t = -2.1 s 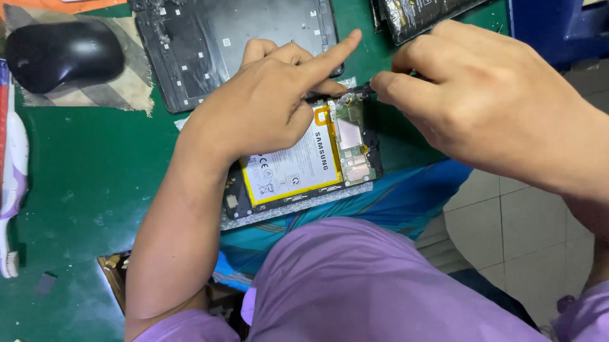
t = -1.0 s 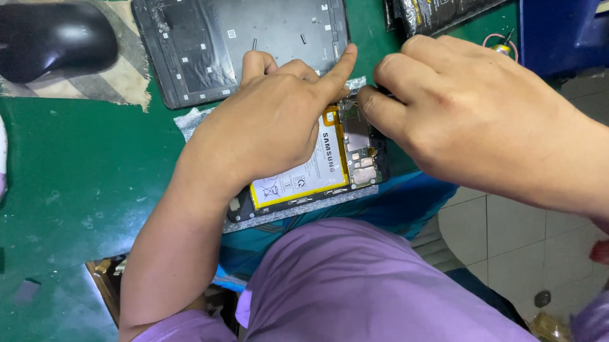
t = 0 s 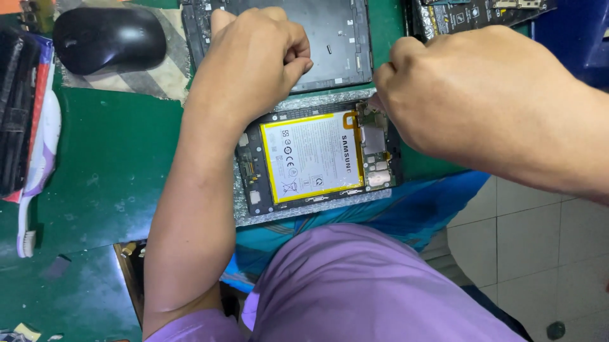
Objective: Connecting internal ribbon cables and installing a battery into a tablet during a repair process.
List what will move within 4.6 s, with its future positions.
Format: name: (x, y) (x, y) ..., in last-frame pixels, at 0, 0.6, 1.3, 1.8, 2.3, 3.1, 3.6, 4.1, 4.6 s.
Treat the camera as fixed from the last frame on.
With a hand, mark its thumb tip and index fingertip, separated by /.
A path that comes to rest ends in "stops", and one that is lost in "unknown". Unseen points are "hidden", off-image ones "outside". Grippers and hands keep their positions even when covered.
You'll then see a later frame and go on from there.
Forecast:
precision screwdriver with red cap: hidden hidden (411, 67) (413, 69) (414, 68) (402, 117) (408, 116) hidden hidden
left hand: (307, 62)/(297, 68) (326, 47)/(306, 55) (328, 18)/(332, 38) (330, 30)/(336, 31) (330, 30)/(332, 29) (334, 116)/(371, 121) (328, 119)/(362, 125) (321, 118)/(356, 127) (305, 76)/(323, 67)
right hand: (417, 89)/(422, 94) (399, 93)/(400, 96) (424, 76)/(434, 69) (428, 77)/(435, 75) (428, 74)/(434, 72) (424, 118)/(422, 114) (415, 119)/(400, 118) (412, 123)/(398, 121) (396, 112)/(403, 115)

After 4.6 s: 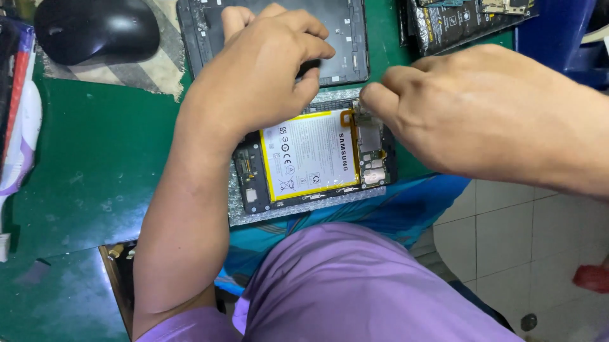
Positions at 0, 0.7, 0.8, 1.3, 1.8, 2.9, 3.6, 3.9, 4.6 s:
precision screwdriver with red cap: hidden hidden hidden hidden hidden (449, 82) (427, 90) stops
left hand: (312, 71)/(328, 62) (323, 150)/(341, 45) (323, 149)/(341, 43) (321, 151)/(352, 80) (321, 145)/(340, 105) (312, 53)/(311, 28) (346, 50)/(336, 49) (347, 33)/(335, 45) (348, 171)/(344, 175)
right hand: (404, 108)/(411, 112) (414, 114)/(423, 118) (421, 108)/(412, 111) (410, 93)/(433, 110) (407, 85)/(431, 105) (445, 85)/(464, 76) (430, 96)/(441, 82) (430, 94)/(440, 82) (373, 161)/(370, 160)

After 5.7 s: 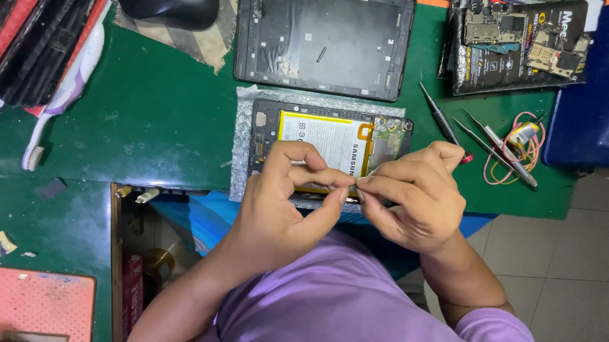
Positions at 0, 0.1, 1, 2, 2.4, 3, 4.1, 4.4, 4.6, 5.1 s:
tiny black plastic button strip: (356, 183) (353, 183) (415, 156) (356, 165) (382, 164) (407, 169) (417, 145) (400, 150) (394, 156) (404, 169)
left hand: (341, 194)/(317, 167) (345, 192)/(317, 166) (323, 205)/(321, 127) (309, 154)/(306, 132) (304, 177)/(301, 157) (295, 162)/(252, 110) (385, 134)/(386, 126) (381, 146)/(387, 143) (379, 156)/(381, 158) (333, 171)/(316, 141)
right hand: (358, 186)/(363, 184) (355, 185)/(360, 185) (418, 156)/(423, 160) (362, 163)/(363, 166) (387, 162)/(390, 166) (416, 171)/(417, 171) (425, 151)/(423, 147) (407, 154)/(405, 151) (399, 161)/(399, 158) (416, 172)/(417, 171)

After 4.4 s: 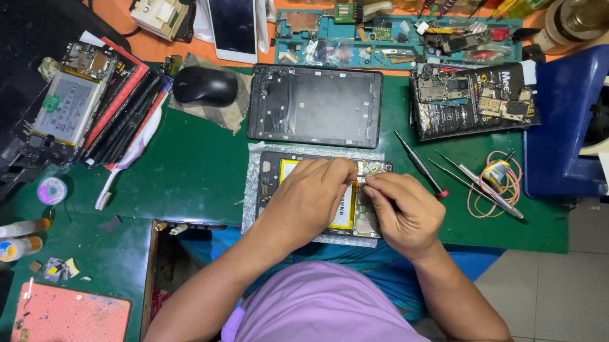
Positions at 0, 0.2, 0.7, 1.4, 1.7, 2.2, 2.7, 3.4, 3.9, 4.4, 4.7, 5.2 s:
opened tablet with Samsung battery and bubble wrap backing: (324, 195) (324, 195) (324, 195) (324, 195) (324, 195) (315, 195) (283, 188) (245, 195) (212, 142) (302, 98) (314, 99) (318, 98)
black tablet back cover: (316, 106) (316, 106) (316, 106) (316, 106) (316, 106) (316, 106) (316, 106) (316, 115) (319, 164) (320, 191) (315, 195) (304, 198)
tiny black plastic button strip: (362, 182) (357, 187) (370, 199) (409, 226) (408, 210) (398, 214) (361, 212) (338, 177) hidden hidden hidden hidden
left hand: (347, 180)/(351, 178) (344, 188)/(345, 189) (308, 201)/(293, 178) (249, 139)/(240, 131) (268, 172)/(244, 162) (269, 182)/(236, 156) (239, 164)/(219, 149) (191, 174)/(184, 166) (140, 124)/(140, 113) (259, 74)/(254, 68) (273, 74)/(270, 71) (279, 72)/(262, 78)
right hand: (368, 185)/(365, 183) (362, 191)/(361, 188) (379, 200)/(380, 200) (412, 231)/(411, 228) (408, 217)/(410, 213) (402, 221)/(403, 219) (363, 221)/(363, 218) (342, 178)/(345, 178) (358, 226)/(359, 220) (367, 243)/(367, 241) (357, 253)/(358, 249) (342, 257)/(343, 254)

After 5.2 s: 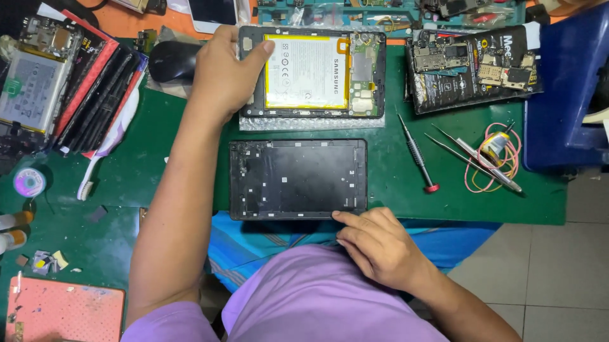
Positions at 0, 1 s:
opened tablet with Samsung battery and bubble wrap backing: (311, 72) (307, 87)
left hand: (267, 43)/(249, 51) (295, 197)/(287, 169)
right hand: (341, 239)/(341, 236) (321, 172)/(321, 171)

